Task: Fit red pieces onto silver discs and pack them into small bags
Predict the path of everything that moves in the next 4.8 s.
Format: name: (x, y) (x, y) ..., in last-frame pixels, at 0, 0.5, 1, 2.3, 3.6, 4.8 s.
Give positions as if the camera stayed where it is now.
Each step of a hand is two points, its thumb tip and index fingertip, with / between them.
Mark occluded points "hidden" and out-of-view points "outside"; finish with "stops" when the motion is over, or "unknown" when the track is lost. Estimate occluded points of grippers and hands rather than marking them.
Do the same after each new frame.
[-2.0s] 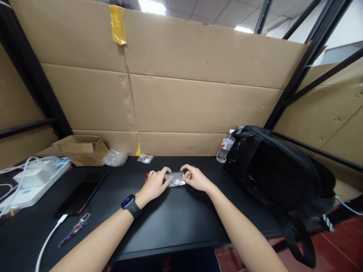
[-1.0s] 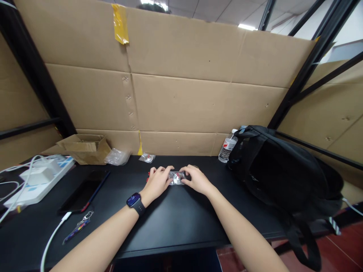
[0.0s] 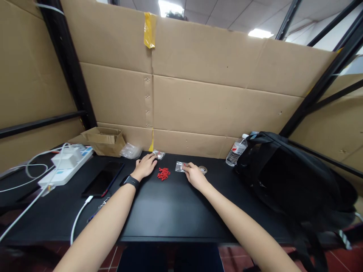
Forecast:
small clear bag of parts: (181, 167) (168, 155) stops
silver disc: hidden hidden hidden (204, 164) (182, 168) (184, 174)
small red piece: hidden hidden hidden (176, 168) (179, 170) (182, 177)
left hand: (157, 161)/(159, 157) (158, 162)/(160, 158) (164, 169)/(164, 169) (176, 166)/(176, 169) (178, 170)/(181, 171) (183, 180)/(184, 170)
right hand: (186, 171)/(181, 170) (174, 160)/(168, 156) (197, 170)/(194, 163) (201, 168)/(199, 161) (182, 176)/(186, 171) (187, 174)/(188, 177)

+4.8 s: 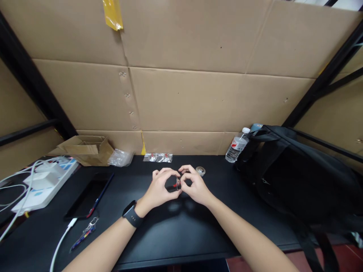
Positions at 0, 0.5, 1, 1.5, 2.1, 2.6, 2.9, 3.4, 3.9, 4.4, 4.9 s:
silver disc: (178, 184) (185, 187) (187, 190) stops
silver disc: hidden hidden hidden (200, 171) (190, 169) (176, 176) (175, 178) (176, 178) (178, 179) (175, 180) (183, 179)
small red piece: (177, 184) (186, 186) (190, 188) stops
small red piece: hidden hidden hidden (164, 170) (171, 173) (173, 176) (174, 177) (173, 178) (174, 179) (178, 178) (183, 178)
left hand: (178, 189)/(178, 177) (160, 175)/(163, 169) (155, 175)/(156, 175) (160, 172)/(161, 170) (170, 174)/(171, 176) (173, 178)/(175, 181) (173, 179)/(175, 181) (172, 179)/(175, 180) (175, 179)/(176, 180) (176, 186)/(179, 176) (153, 174)/(157, 171)
right hand: (181, 183)/(182, 186) (188, 184)/(191, 188) (200, 177)/(196, 169) (200, 175)/(197, 166) (189, 175)/(188, 164) (175, 186)/(177, 173) (175, 188)/(177, 174) (175, 188)/(178, 176) (179, 180)/(178, 181) (183, 177)/(182, 178) (192, 174)/(189, 171)

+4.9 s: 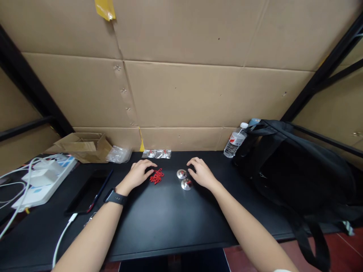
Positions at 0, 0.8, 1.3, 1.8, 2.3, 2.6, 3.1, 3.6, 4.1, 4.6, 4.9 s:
silver disc: hidden (197, 162) (174, 173) (174, 174) (177, 176) (173, 182) (175, 188) (176, 188) (186, 203) stops
small red piece: hidden (166, 167) (171, 172) (172, 175) (175, 176) (177, 181) (176, 187) (176, 186) (187, 201) stops
left hand: (152, 170)/(156, 167) (163, 168)/(164, 166) (171, 172)/(173, 173) (170, 174)/(172, 173) (172, 175)/(174, 173) (176, 183)/(178, 180) (177, 186)/(178, 187) (177, 187)/(179, 189) (182, 200)/(188, 198) (123, 157)/(122, 152) (123, 155)/(119, 146)
right hand: (190, 170)/(188, 166) (197, 169)/(193, 158) (174, 182)/(174, 165) (172, 184)/(174, 167) (178, 176)/(177, 178) (179, 178)/(178, 180) (190, 169)/(187, 168) (191, 173)/(188, 170) (188, 175)/(185, 173) stops

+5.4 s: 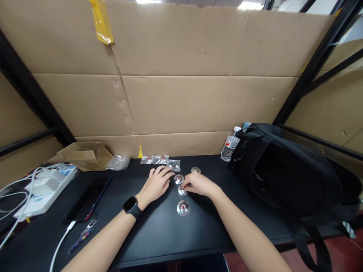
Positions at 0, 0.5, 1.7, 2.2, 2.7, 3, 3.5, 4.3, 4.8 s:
small clear bag: (173, 165) (175, 166) (172, 165) (175, 169) (177, 172) (176, 172) (176, 170) (176, 175) (179, 176)
silver disc: (183, 190) (188, 184) (179, 172) (191, 164) (190, 178) (188, 179) (182, 179) (180, 173) hidden
silver disc: (179, 179) hidden (179, 172) (190, 163) (190, 178) (188, 179) (182, 178) (180, 173) hidden
left hand: (168, 179)/(176, 175) (179, 176)/(178, 180) (167, 169)/(167, 164) (175, 181)/(177, 167) (177, 191)/(184, 184) (177, 193)/(185, 186) (177, 194)/(184, 185) (172, 186)/(180, 187) (172, 178)/(173, 179)
right hand: (186, 190)/(182, 191) (193, 182)/(191, 185) (181, 170)/(178, 164) (188, 167)/(189, 157) (189, 183)/(188, 177) (187, 184)/(188, 179) (185, 181)/(181, 179) (180, 177)/(179, 171) (185, 179)/(185, 178)

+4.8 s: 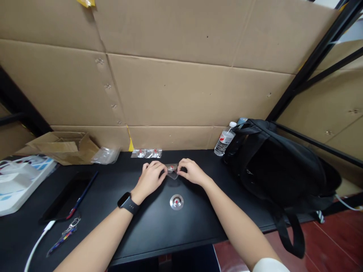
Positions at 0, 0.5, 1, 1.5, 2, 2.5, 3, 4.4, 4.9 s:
small clear bag: (172, 171) (171, 170) (171, 172) (171, 173) (169, 177) (168, 157) (167, 153) stops
left hand: (165, 172)/(166, 174) (162, 172)/(163, 162) (163, 178)/(168, 174) (163, 170)/(166, 169) (161, 172)/(165, 167) (142, 168)/(145, 169) (145, 169)/(146, 173) (142, 170)/(143, 169) (151, 164)/(155, 164)
right hand: (179, 173)/(179, 173) (179, 171)/(177, 164) (178, 178)/(172, 171) (176, 169)/(174, 171) (172, 183)/(169, 179) (174, 163)/(169, 160) (184, 170)/(181, 160) (190, 165)/(186, 161) (185, 169)/(181, 164)

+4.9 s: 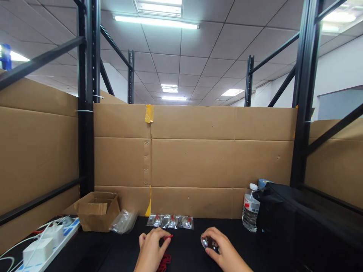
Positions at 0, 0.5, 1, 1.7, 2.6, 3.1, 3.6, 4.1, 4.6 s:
silver disc: (205, 242) (194, 243) (188, 253) (189, 249) (189, 249) (189, 248) (187, 251) (183, 259) (186, 258)
small red piece: (170, 236) (186, 247) (186, 251) (184, 249) (184, 250) (185, 249) (188, 251) (187, 256) (187, 255)
left hand: (168, 238)/(172, 238) (183, 248)/(186, 252) (185, 253)/(188, 256) (187, 250)/(189, 251) (186, 252)/(189, 254) (188, 251)/(190, 254) (192, 260)/(193, 245) (190, 260)/(192, 255) (187, 254)/(191, 252)
right hand: (209, 250)/(203, 241) (197, 255)/(193, 238) (190, 266)/(189, 244) (190, 263)/(190, 242) (189, 259)/(192, 251) (192, 253)/(193, 256) (192, 251)/(192, 257) (192, 250)/(192, 255) (200, 246)/(198, 244)

